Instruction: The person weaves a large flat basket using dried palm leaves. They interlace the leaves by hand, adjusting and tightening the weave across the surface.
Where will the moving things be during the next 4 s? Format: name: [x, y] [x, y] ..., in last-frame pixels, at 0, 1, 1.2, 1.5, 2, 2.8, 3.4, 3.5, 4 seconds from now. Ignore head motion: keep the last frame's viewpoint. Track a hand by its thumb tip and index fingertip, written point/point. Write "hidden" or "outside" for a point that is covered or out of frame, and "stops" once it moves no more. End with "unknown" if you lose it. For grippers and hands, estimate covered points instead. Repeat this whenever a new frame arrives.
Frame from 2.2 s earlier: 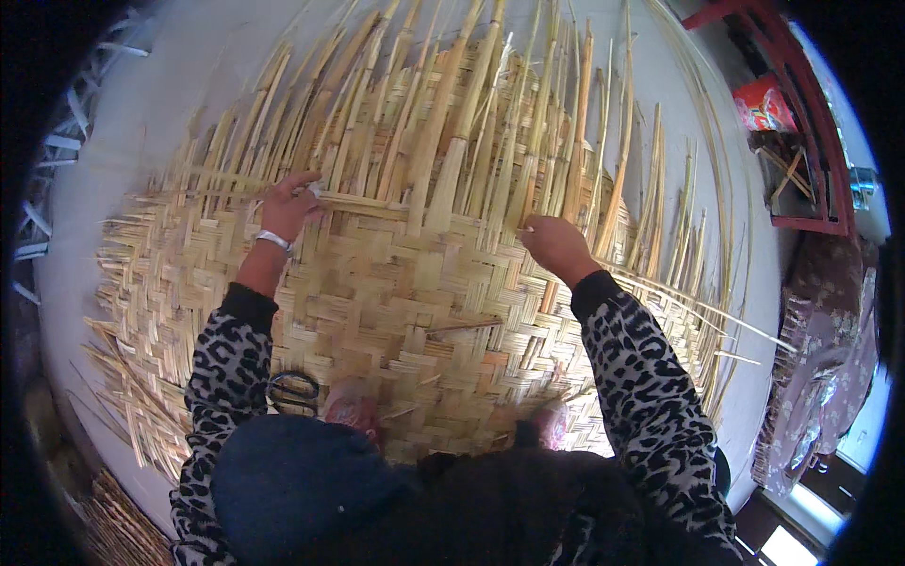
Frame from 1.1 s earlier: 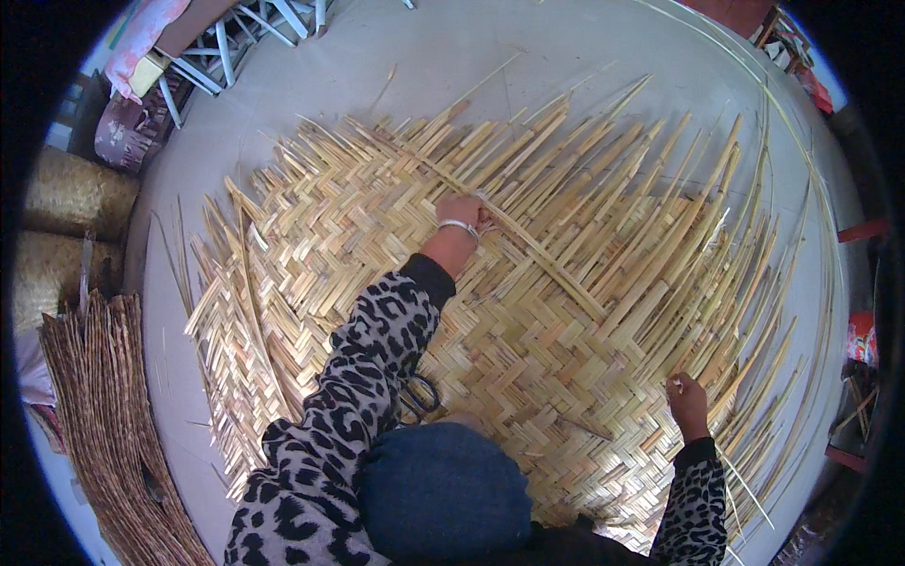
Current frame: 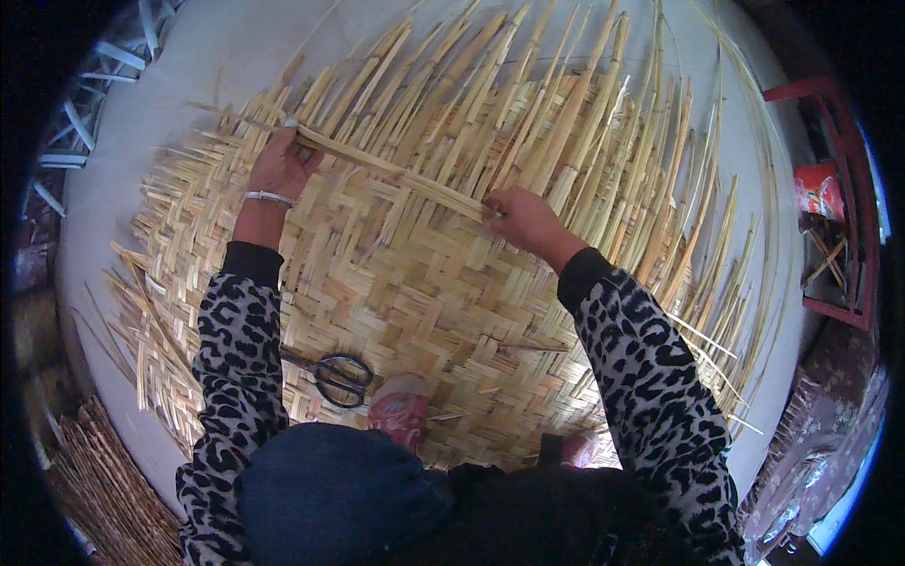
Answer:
pair of long dried palm leaf strips: [361, 157] [524, 120] [537, 126] [541, 123] [536, 105] [432, 91] [357, 128] [336, 139] [289, 142]
left hand: [291, 126]/[301, 126] [480, 152]/[456, 145] [484, 149]/[460, 142] [498, 149]/[495, 161] [504, 167]/[502, 168] [459, 116]/[466, 126] [413, 148]/[415, 145] [401, 164]/[401, 161] [347, 155]/[344, 149]
right hand: [490, 225]/[491, 205] [505, 210]/[514, 217] [508, 211]/[515, 223] [512, 210]/[511, 208] [500, 215]/[505, 205] [496, 225]/[493, 214] [490, 223]/[490, 210] [488, 221]/[493, 209] [492, 243]/[488, 216]

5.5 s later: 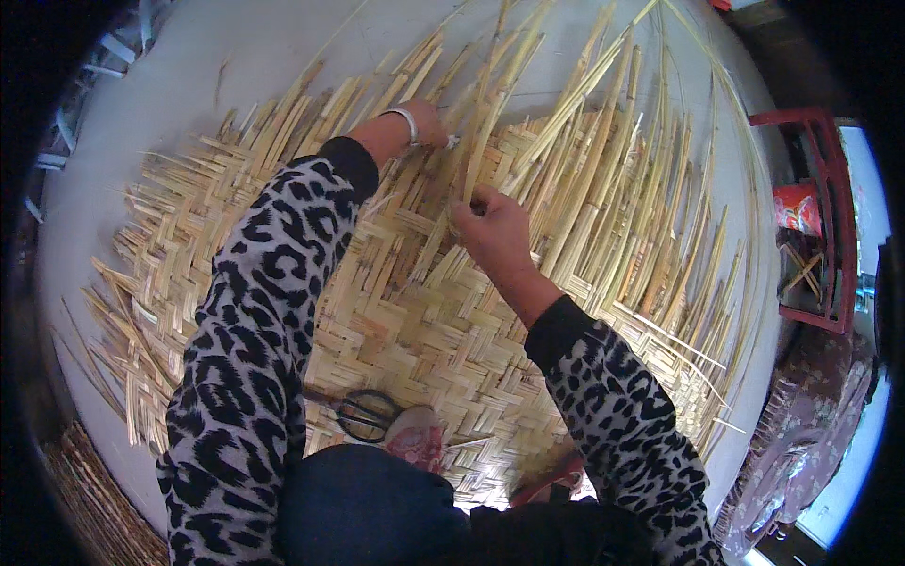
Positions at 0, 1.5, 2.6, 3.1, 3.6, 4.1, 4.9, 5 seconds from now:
pair of long dried palm leaf strips: [488, 92] [337, 92] [267, 125] [377, 72] [416, 62] [339, 63] [324, 79] [328, 80]
left hand: [447, 144]/[421, 139] [380, 146]/[391, 126] [301, 156]/[316, 145] [357, 122]/[346, 121] [385, 139]/[362, 132] [370, 133]/[373, 121] [307, 108]/[316, 100] [314, 106]/[324, 99]
right hand: [457, 204]/[464, 209] [429, 203]/[439, 197] [365, 185]/[376, 176] [378, 176]/[388, 175] [384, 172]/[390, 171] [374, 179]/[381, 173] [373, 186]/[371, 183] [372, 187]/[369, 183]

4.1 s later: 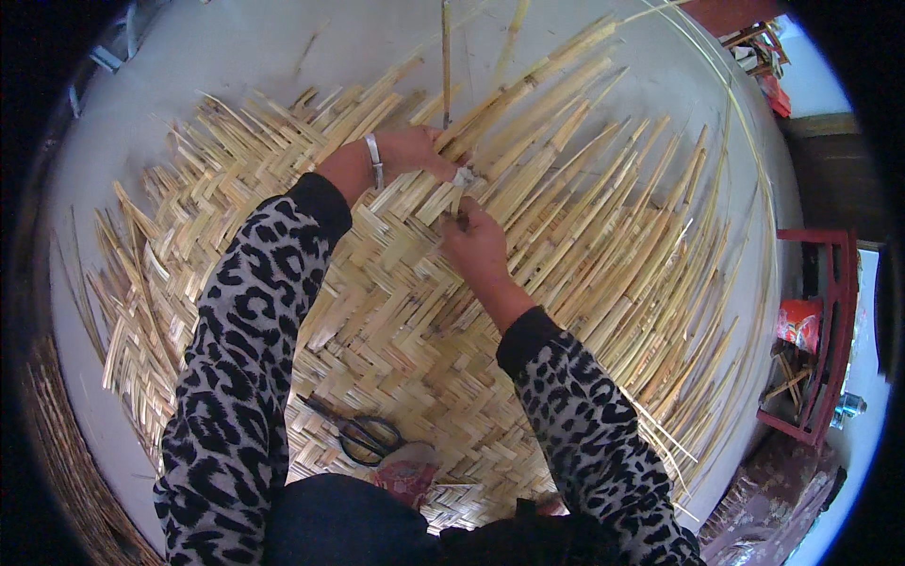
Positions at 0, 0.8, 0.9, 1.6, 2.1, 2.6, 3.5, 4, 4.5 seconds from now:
pair of long dried palm leaf strips: [447, 85] [422, 93] [426, 96] [321, 112] [313, 116] [309, 107] [441, 95] [330, 88] [296, 102]
left hand: [457, 171]/[458, 156] [397, 117]/[407, 111] [403, 118]/[415, 113] [369, 148]/[377, 132] [346, 155]/[355, 141] [320, 135]/[327, 129] [386, 138]/[377, 130] [363, 117]/[373, 110] [339, 137]/[342, 128]
right hand: [444, 216]/[451, 211] [440, 222]/[437, 217] [439, 223]/[435, 217] [445, 224]/[448, 211] [416, 200]/[417, 181] [362, 166]/[377, 159] [395, 151]/[397, 151] [389, 164]/[392, 159] [393, 186]/[386, 174]

